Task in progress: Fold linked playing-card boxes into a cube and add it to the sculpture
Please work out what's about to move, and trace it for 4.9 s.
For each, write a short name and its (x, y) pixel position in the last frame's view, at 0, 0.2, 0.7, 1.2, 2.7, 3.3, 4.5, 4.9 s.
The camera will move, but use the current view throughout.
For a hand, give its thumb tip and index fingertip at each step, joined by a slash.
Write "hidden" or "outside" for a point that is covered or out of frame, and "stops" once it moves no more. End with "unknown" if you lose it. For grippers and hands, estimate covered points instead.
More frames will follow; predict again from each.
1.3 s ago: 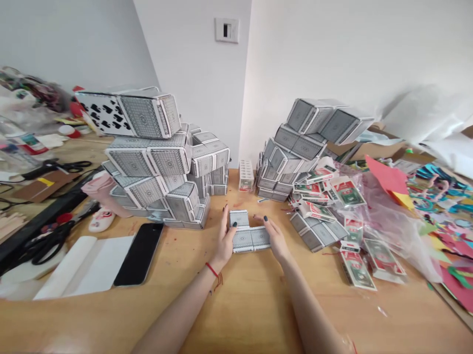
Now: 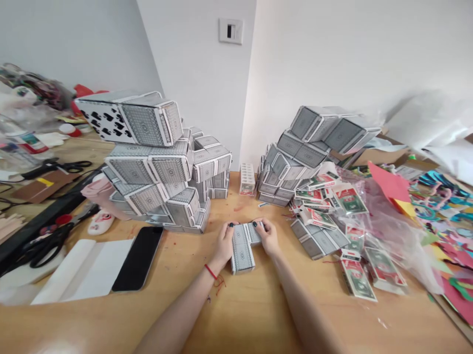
L-shaped linked playing-card boxes: (244, 244) (242, 245) (244, 245) (241, 247) (236, 252) (237, 251) (236, 249) (230, 249)
black smartphone: (138, 258) (138, 258) (138, 258) (147, 243) (138, 258) stops
left hand: (232, 227)/(237, 227) (236, 225)/(239, 227) (190, 252)/(190, 242) (158, 246)/(133, 236) (228, 233)/(231, 229) (160, 292)/(148, 279) (161, 270)/(148, 258) (162, 267)/(150, 253)
right hand: (255, 224)/(254, 226) (252, 226)/(253, 227) (261, 227)/(257, 228) (259, 230)/(254, 230) (250, 235)/(248, 234) (255, 234)/(250, 234) (257, 236)/(252, 236) (232, 250)/(231, 229)

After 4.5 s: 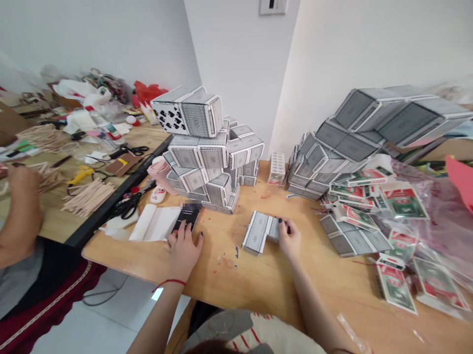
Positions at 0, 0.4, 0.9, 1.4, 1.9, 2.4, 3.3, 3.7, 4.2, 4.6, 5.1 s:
L-shaped linked playing-card boxes: (260, 231) (256, 230) (254, 230) (255, 230) (255, 229) (260, 227) (265, 229) (274, 225) (272, 233) (273, 229) (274, 237)
left hand: (199, 236)/(190, 225) (200, 233)/(192, 221) (200, 231)/(195, 221) (199, 241)/(194, 233) (202, 240)/(198, 232) (248, 229)/(251, 218) (266, 216)/(268, 211) (279, 222)/(270, 206) (277, 235)/(268, 218) (270, 234)/(267, 213) (270, 234)/(269, 220)
right hand: (281, 222)/(276, 222) (257, 230)/(258, 212) (257, 228)/(259, 212) (257, 227)/(260, 212) (257, 227)/(260, 212) (269, 226)/(270, 214) (283, 222)/(283, 222) (284, 225)/(291, 210) (281, 241)/(288, 222) (281, 223)/(280, 220) (281, 238)/(285, 230)

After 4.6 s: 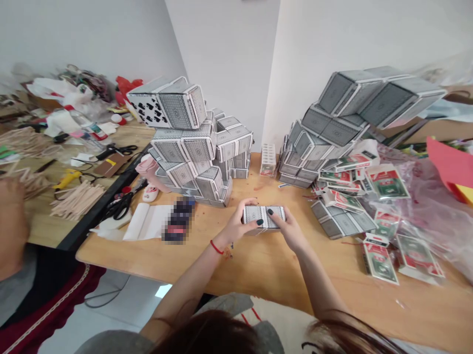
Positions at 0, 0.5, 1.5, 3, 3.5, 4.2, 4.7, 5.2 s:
L-shaped linked playing-card boxes: (264, 218) (265, 225) (259, 223) (265, 228) (261, 224) (263, 217) (259, 221) (261, 223)
left hand: (261, 223)/(258, 203) (261, 223)/(259, 210) (260, 221)/(252, 205) (265, 215)/(262, 199) (255, 212)/(254, 208) (254, 203)/(254, 193) (253, 212)/(253, 201) (217, 230)/(213, 217)
right hand: (272, 212)/(271, 209) (271, 226)/(275, 218) (274, 218)/(272, 220) (276, 221)/(273, 201) (276, 214)/(280, 203) (280, 212)/(282, 207) (275, 217)/(278, 216) (278, 215)/(276, 217)

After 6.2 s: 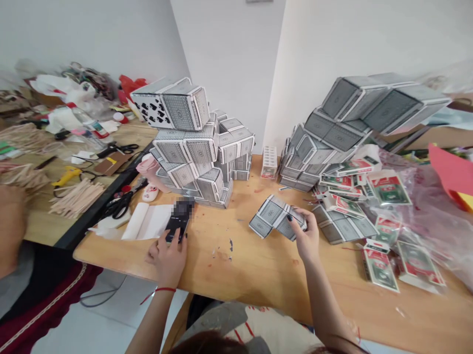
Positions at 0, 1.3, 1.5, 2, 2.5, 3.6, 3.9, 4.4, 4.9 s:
left hand: (183, 239)/(179, 231) (188, 222)/(183, 215) (188, 222)/(182, 214) (187, 226)/(184, 221) (185, 227)/(185, 223) (186, 228)/(186, 224) (203, 225)/(204, 215) (278, 228)/(275, 203) (273, 224)/(278, 207)
right hand: (290, 219)/(296, 213) (285, 242)/(298, 215) (285, 241)/(297, 215) (285, 241)/(296, 217) (285, 241)/(296, 218) (285, 241)/(295, 218) (286, 242)/(291, 220) (270, 231)/(275, 208) (268, 230)/(275, 211)

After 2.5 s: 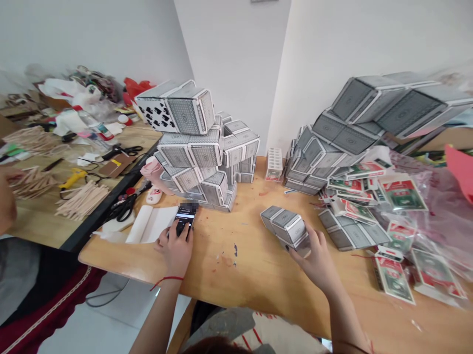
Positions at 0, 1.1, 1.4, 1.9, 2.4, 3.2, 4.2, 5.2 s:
L-shaped linked playing-card boxes: (284, 226) (285, 226) (281, 228) (276, 223) (278, 225) (281, 216) (279, 220) (274, 233)
left hand: (189, 231)/(189, 227) (190, 232)/(190, 227) (208, 229)/(208, 219) (285, 234)/(281, 208) (280, 230)/(285, 212) (275, 233)/(277, 213) (280, 244)/(274, 210) (277, 183)/(281, 172)
right hand: (292, 248)/(303, 224) (292, 248)/(303, 224) (293, 249)/(298, 226) (276, 237)/(281, 213) (274, 236)/(281, 216) (287, 224)/(293, 203) (298, 220)/(293, 214) (298, 221)/(293, 221)

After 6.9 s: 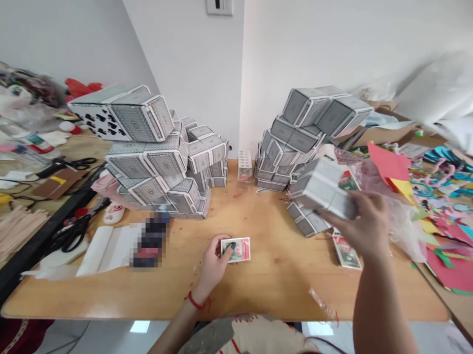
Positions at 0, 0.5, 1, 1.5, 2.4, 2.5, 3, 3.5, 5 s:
L-shaped linked playing-card boxes: (323, 190) (352, 179) (353, 179) (353, 179) (353, 179) (353, 179) (353, 179) (353, 179) hidden
red and green card pack: (236, 250) (245, 242) (249, 231) (242, 215) (243, 221) (242, 221) (245, 221) stops
left hand: (234, 247)/(229, 241) (245, 253)/(238, 231) (247, 240)/(238, 221) (239, 221)/(235, 208) (247, 231)/(242, 212) (246, 231)/(241, 214) (245, 228)/(246, 221) stops
right hand: (321, 210)/(342, 193) (337, 186)/(350, 176) (306, 199)/(304, 195) (256, 219)/(252, 209) (253, 231)/(253, 207) (252, 228)/(249, 210) (256, 220)/(253, 217) (257, 222)/(250, 217) unknown

